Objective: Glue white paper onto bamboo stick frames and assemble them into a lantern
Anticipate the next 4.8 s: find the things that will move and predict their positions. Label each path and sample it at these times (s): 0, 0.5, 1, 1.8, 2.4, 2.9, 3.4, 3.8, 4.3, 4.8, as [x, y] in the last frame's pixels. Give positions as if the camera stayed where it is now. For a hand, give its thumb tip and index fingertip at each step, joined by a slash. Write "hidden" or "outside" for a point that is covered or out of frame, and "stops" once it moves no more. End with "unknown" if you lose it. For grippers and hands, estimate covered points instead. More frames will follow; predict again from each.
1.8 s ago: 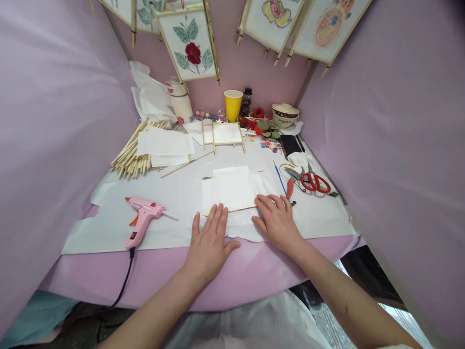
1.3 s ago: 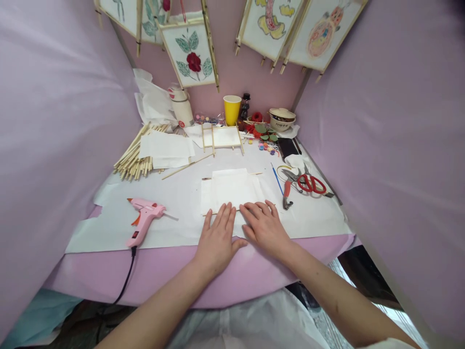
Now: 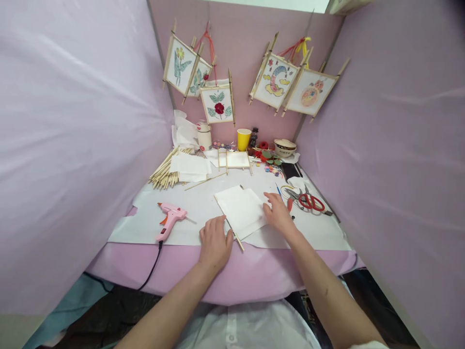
pink hot glue gun: [171, 216] [171, 216] [171, 216] [179, 212] [277, 217] [257, 225] [257, 226] [257, 226] [257, 227] [258, 232]
bamboo frame with white paper flaps: [240, 210] [247, 206] [245, 199] stops
left hand: [228, 230]/[227, 219] [228, 204]/[235, 204] [225, 188]/[233, 181] [182, 223]/[178, 232] [258, 229]/[253, 230] [230, 203]/[233, 199] stops
right hand: [265, 205]/[261, 194] [257, 229]/[252, 220] [234, 231]/[230, 219] [245, 229]/[246, 219] [270, 220]/[263, 221] [250, 228]/[250, 238] [249, 229]/[251, 237] [249, 229]/[252, 239] [249, 230]/[252, 240] [251, 235]/[253, 241]

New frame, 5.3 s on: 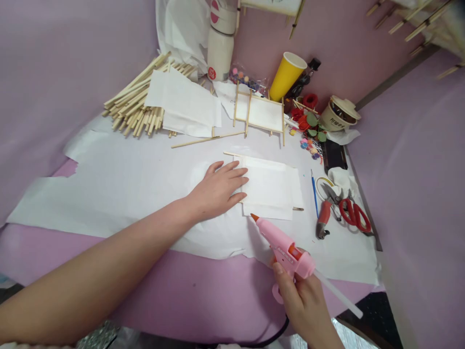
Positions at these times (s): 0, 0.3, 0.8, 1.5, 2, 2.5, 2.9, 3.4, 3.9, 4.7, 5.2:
pink hot glue gun: [285, 254] [284, 248] [297, 251] [308, 252] [312, 252] [318, 252] [325, 249] [319, 242] [320, 246] [283, 238] [288, 240]
right hand: [275, 263]/[273, 262] [277, 259]/[274, 263] [288, 261]/[283, 264] [298, 260]/[295, 274] [303, 258]/[300, 274] [310, 258]/[305, 271] [314, 254]/[309, 272] [311, 247]/[315, 272] [312, 251]/[312, 273] [277, 248]/[277, 263] [281, 249]/[283, 266]

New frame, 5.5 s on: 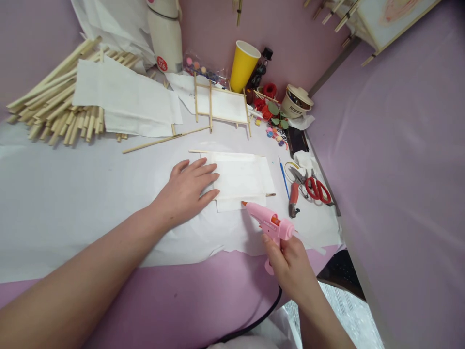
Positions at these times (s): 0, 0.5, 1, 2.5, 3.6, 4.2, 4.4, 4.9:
pink hot glue gun: [270, 225] [278, 223] [284, 223] [286, 222] [273, 228] [159, 208] [121, 207] [118, 206]
left hand: [216, 190]/[220, 180] [216, 189]/[220, 179] [216, 190]/[220, 180] [254, 237]/[248, 226] [264, 268]/[259, 261] [152, 248]/[134, 265] [115, 242]/[94, 259] [177, 209]/[176, 212]
right hand: [264, 235]/[269, 252] [272, 231]/[276, 252] [275, 233]/[276, 246] [287, 236]/[262, 227] [274, 242]/[252, 219] [264, 268]/[256, 243] [268, 263]/[259, 241] [275, 268]/[264, 253]

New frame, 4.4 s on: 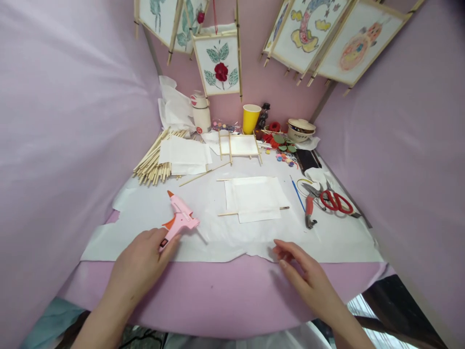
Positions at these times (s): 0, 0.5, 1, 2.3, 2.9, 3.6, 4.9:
left hand: [180, 236]/[168, 248] [213, 215]/[212, 219] [226, 205]/[225, 210] [226, 226]/[230, 230] [228, 226]/[231, 225] [279, 262]/[273, 230] [272, 260]/[262, 222]
right hand: [283, 260]/[275, 243] [289, 263]/[279, 251] [274, 249]/[263, 235] [266, 237]/[260, 221] [256, 241]/[253, 219] [283, 236]/[273, 222] [276, 234]/[269, 216]

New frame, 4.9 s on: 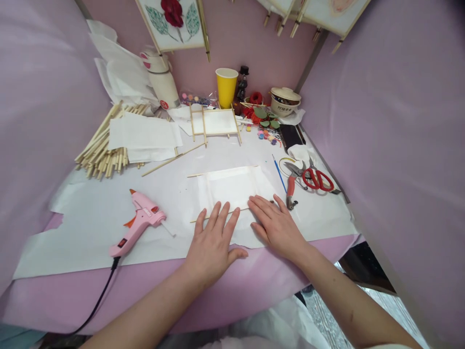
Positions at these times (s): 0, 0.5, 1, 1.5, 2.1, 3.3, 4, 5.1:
bamboo frame with white paper flaps: [233, 190] [233, 190] [233, 190] [233, 190] [233, 190] [232, 193] [222, 190] [225, 184]
left hand: [249, 249]/[238, 210] [249, 247]/[238, 211] [242, 243]/[231, 211] [239, 238]/[231, 210] [239, 238]/[235, 211] [239, 251]/[230, 220] [247, 279]/[251, 254] [138, 243]/[126, 229]
right hand: [253, 221]/[247, 203] [244, 224]/[235, 207] [262, 212]/[261, 193] [255, 214]/[250, 201] [248, 220]/[243, 205] [255, 218]/[253, 212] [241, 186]/[240, 178] [240, 224]/[232, 215]

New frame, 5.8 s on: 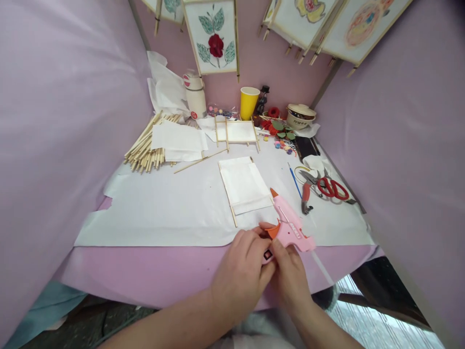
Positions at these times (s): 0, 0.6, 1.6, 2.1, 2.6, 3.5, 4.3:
pink hot glue gun: [288, 228] [266, 227] [265, 229] [267, 236] [271, 235] [277, 233] [291, 229]
left hand: [273, 257]/[275, 250] [231, 198]/[234, 191] stops
right hand: [270, 238]/[259, 224] [263, 238]/[259, 234] [259, 237]/[260, 238] [261, 242]/[261, 242] unknown

